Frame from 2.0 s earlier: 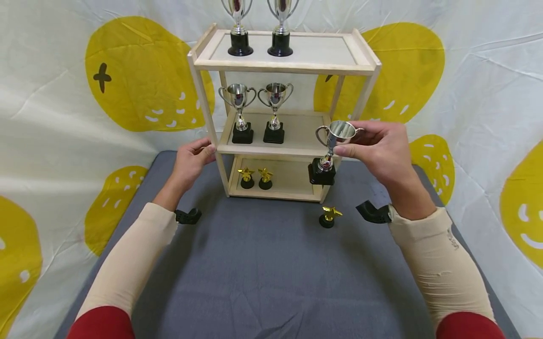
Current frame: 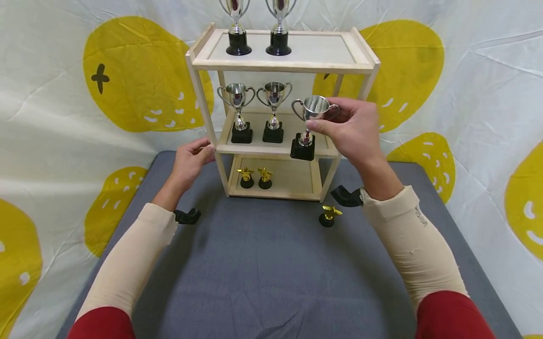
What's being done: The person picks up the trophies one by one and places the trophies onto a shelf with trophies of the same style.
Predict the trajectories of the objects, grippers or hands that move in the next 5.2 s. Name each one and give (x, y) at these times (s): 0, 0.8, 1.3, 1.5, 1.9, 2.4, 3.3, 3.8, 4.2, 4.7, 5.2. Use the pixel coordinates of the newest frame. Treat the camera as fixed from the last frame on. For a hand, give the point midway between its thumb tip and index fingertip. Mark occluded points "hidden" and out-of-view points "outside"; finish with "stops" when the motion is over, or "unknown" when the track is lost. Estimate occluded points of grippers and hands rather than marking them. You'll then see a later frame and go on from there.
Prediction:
silver cup trophy with square black base: (309, 127) (302, 123) (300, 120) (301, 119) (300, 117) (302, 115) (303, 110) stops
right hand: (316, 114) (310, 107) (308, 105) (308, 104) (308, 102) (308, 97) (310, 94) stops

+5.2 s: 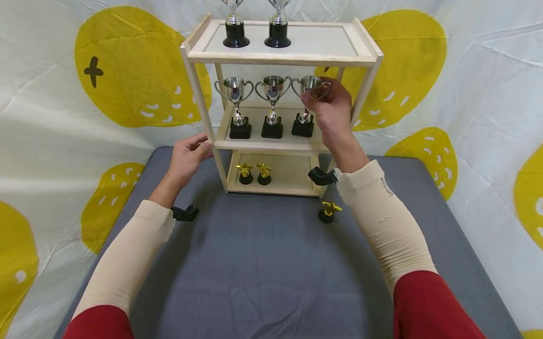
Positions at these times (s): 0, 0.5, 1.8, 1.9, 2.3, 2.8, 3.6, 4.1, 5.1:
right hand: (312, 87) (315, 85) (333, 95) (334, 101) (338, 126) (339, 160) (334, 196) (334, 205) (335, 208)

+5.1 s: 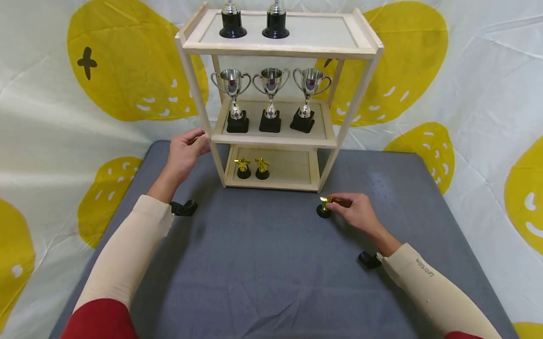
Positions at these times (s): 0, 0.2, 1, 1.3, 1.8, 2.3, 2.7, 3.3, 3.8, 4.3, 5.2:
small gold star trophy: (325, 207) (325, 207) (327, 207) (328, 206) (327, 204) (324, 202) (320, 200) (314, 197) (310, 195) (305, 194) (299, 191)
right hand: (333, 204) (333, 204) (335, 206) (336, 205) (335, 203) (333, 202) (328, 200) (323, 197) (320, 195) (315, 194) (308, 190)

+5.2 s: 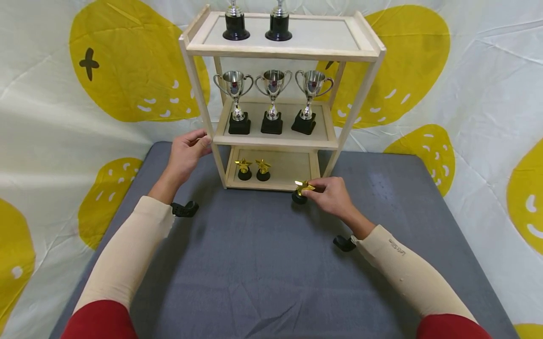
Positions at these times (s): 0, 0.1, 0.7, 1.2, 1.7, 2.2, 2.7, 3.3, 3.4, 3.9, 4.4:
small gold star trophy: (301, 192) (300, 192) (297, 188) (293, 186) (291, 184) (291, 181) (290, 180) (289, 180) (290, 179) (288, 177) (286, 175)
right hand: (309, 191) (309, 191) (305, 188) (301, 186) (299, 183) (298, 180) (297, 179) (296, 178) (296, 178) (294, 175) (292, 173)

